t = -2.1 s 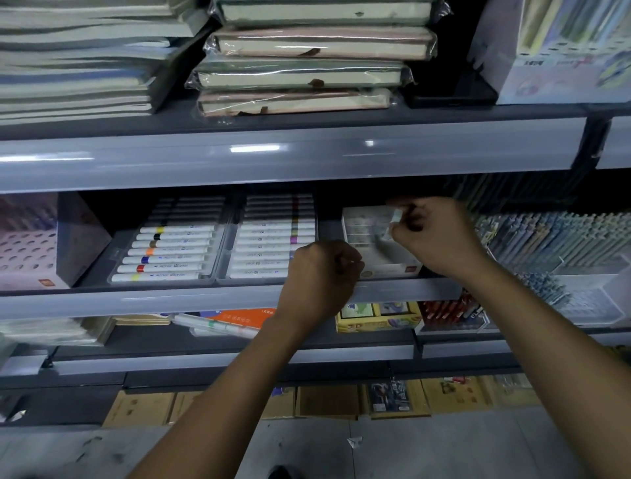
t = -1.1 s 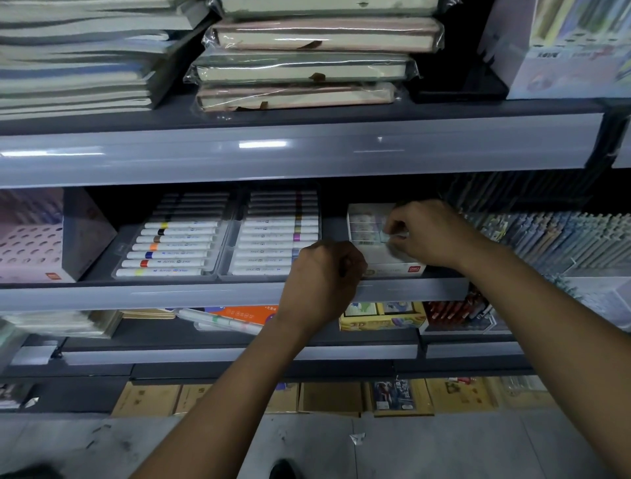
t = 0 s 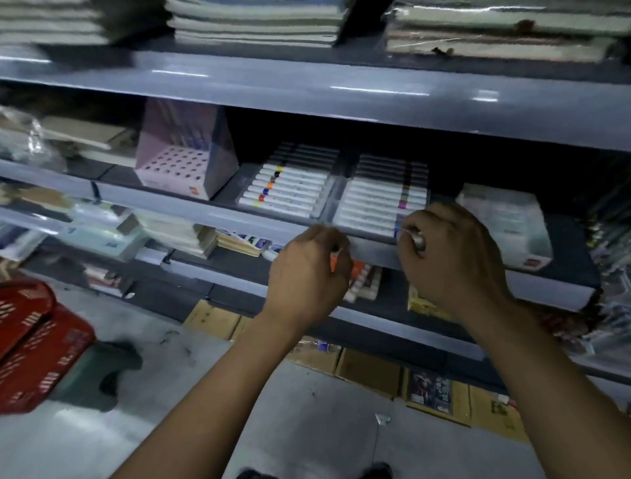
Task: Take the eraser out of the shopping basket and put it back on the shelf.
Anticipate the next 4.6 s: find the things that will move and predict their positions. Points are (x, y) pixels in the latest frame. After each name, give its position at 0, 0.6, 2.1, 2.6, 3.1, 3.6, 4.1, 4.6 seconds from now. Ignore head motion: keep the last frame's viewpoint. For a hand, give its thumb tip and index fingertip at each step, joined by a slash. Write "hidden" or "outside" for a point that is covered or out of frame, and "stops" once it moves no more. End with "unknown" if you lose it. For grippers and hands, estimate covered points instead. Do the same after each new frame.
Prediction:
left hand: (343, 248)/(345, 247) outside outside outside (13, 375)/(15, 375) (21, 374)/(25, 374) (24, 370)/(24, 371) (21, 378)/(23, 374)
right hand: (406, 230)/(407, 228) (63, 315)/(79, 315) outside outside (55, 359)/(60, 355) (61, 355)/(61, 356) (31, 368)/(27, 369) (59, 354)/(59, 354)

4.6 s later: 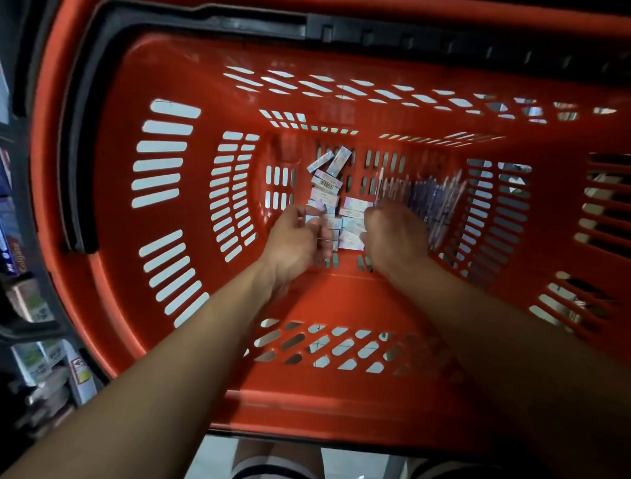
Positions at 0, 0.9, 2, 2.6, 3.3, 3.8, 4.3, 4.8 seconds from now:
left hand: (312, 221)/(319, 217) (310, 213)/(329, 220) (314, 199)/(332, 199) (301, 171)/(330, 187) (304, 197)/(318, 193) (298, 198)/(313, 201) (315, 187)/(335, 199) (315, 208)/(323, 214)
right hand: (374, 228)/(374, 219) (359, 215)/(361, 210) (364, 209)/(366, 196) (319, 215)/(331, 212) (345, 237)/(357, 224) (335, 226)/(345, 224) (313, 215)/(310, 219) (361, 218)/(352, 205)

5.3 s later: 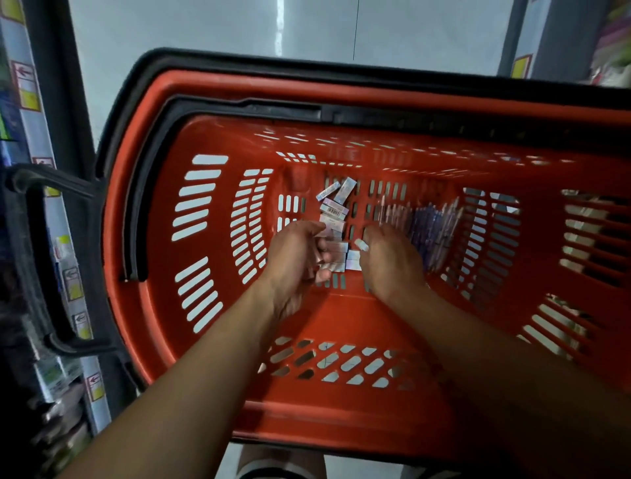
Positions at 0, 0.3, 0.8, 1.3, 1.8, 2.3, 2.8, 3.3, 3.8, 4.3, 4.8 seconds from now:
small pastel eraser: (362, 245) (373, 257) hidden hidden hidden hidden hidden hidden hidden hidden hidden
right hand: (369, 248)/(367, 231) (373, 264)/(373, 255) unknown

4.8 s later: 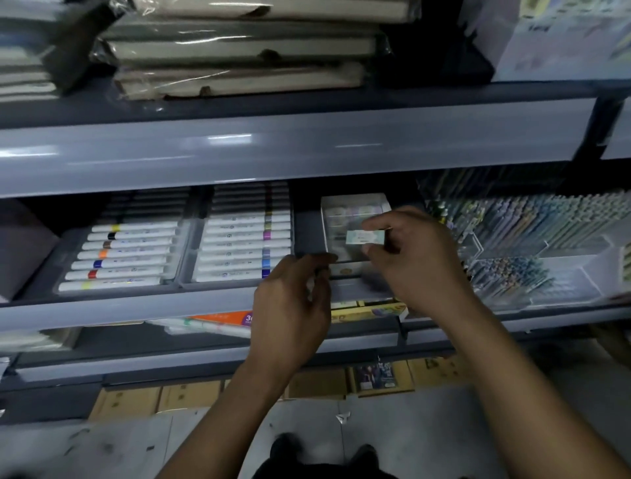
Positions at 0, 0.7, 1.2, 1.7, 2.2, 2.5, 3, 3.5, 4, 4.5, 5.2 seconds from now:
small pastel eraser: (365, 237) (342, 247) (341, 247) hidden hidden hidden hidden hidden hidden hidden hidden
small pastel eraser: hidden hidden hidden (291, 309) (303, 301) (327, 258) (357, 248) (380, 231) (377, 239) (370, 241) hidden
left hand: (317, 275)/(332, 256) (319, 274)/(331, 263) (320, 271)/(333, 264) (298, 266)/(324, 270) (307, 274)/(333, 277) (315, 249)/(335, 263) (317, 258)/(327, 251) (333, 273)/(340, 259) (329, 272)/(338, 259) (328, 272)/(337, 259) (308, 255)/(320, 244)
right hand: (364, 243)/(360, 226) (359, 246)/(347, 246) (355, 244)/(347, 248) (329, 247)/(327, 248) (303, 330)/(299, 280) (335, 276)/(327, 233) (365, 251)/(350, 234) (377, 239)/(377, 225) (370, 248)/(377, 229) (371, 247)/(381, 238) (326, 272)/(332, 265)

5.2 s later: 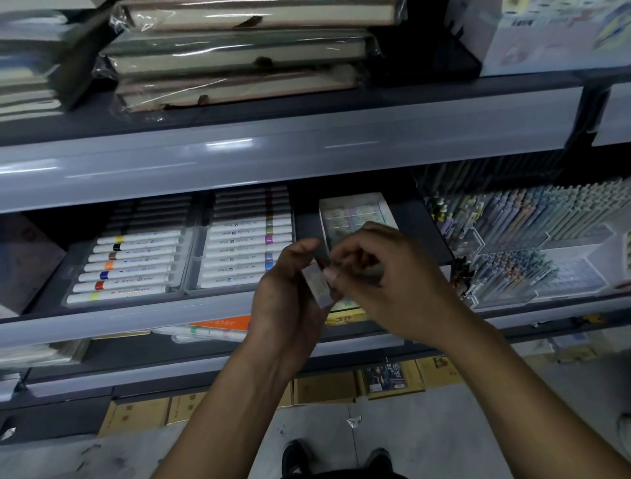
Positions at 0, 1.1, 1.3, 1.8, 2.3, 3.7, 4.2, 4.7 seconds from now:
small pastel eraser: (317, 283) (367, 235) (369, 240) (338, 246) hidden hidden hidden hidden
small pastel eraser: hidden hidden hidden hidden hidden (325, 259) (378, 235) (372, 244)
left hand: (311, 256)/(322, 244) (327, 265)/(331, 256) (331, 274)/(337, 261) (325, 270)/(338, 260) (326, 270)/(337, 263) (306, 244)/(323, 253) (328, 269)/(335, 256) (329, 267)/(338, 260)
right hand: (329, 271)/(334, 264) (366, 243)/(354, 230) (370, 246)/(355, 226) (342, 253)/(332, 244) (347, 252)/(347, 254) (335, 270)/(327, 254) (377, 245)/(363, 225) (374, 242)/(356, 235)

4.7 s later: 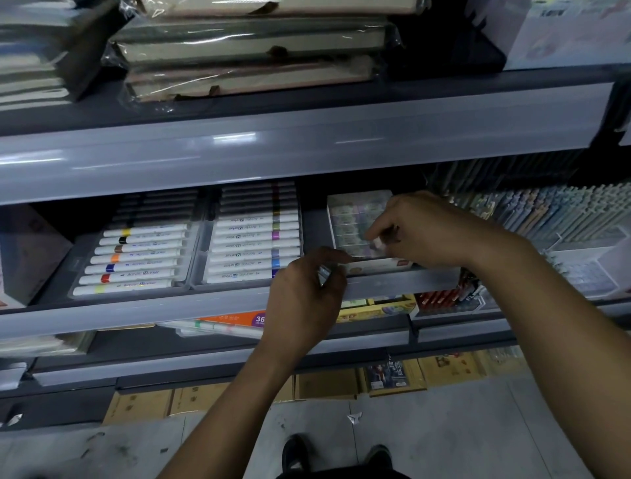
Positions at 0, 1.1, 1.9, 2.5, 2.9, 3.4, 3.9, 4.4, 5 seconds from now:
small pastel eraser: hidden (326, 273) (351, 253) (356, 250) (364, 253) (384, 238) hidden hidden hidden
small pastel eraser: hidden hidden (334, 281) (306, 263) (312, 263) (315, 268) (317, 272) (319, 276) (321, 280)
left hand: (337, 266)/(346, 258) (313, 250)/(337, 242) (330, 249)/(344, 252) (331, 259)/(334, 255) (344, 267)/(340, 254) (335, 264)/(335, 257) (339, 269)/(338, 256) (337, 269)/(337, 258) (318, 259)/(324, 261)
right hand: (383, 241)/(364, 233) (371, 235)/(365, 236) (350, 262)/(349, 244) (357, 262)/(357, 241) (364, 258)/(356, 242) (382, 247)/(377, 226) (362, 251)/(357, 234) (359, 271)/(352, 264) (360, 267)/(355, 254)

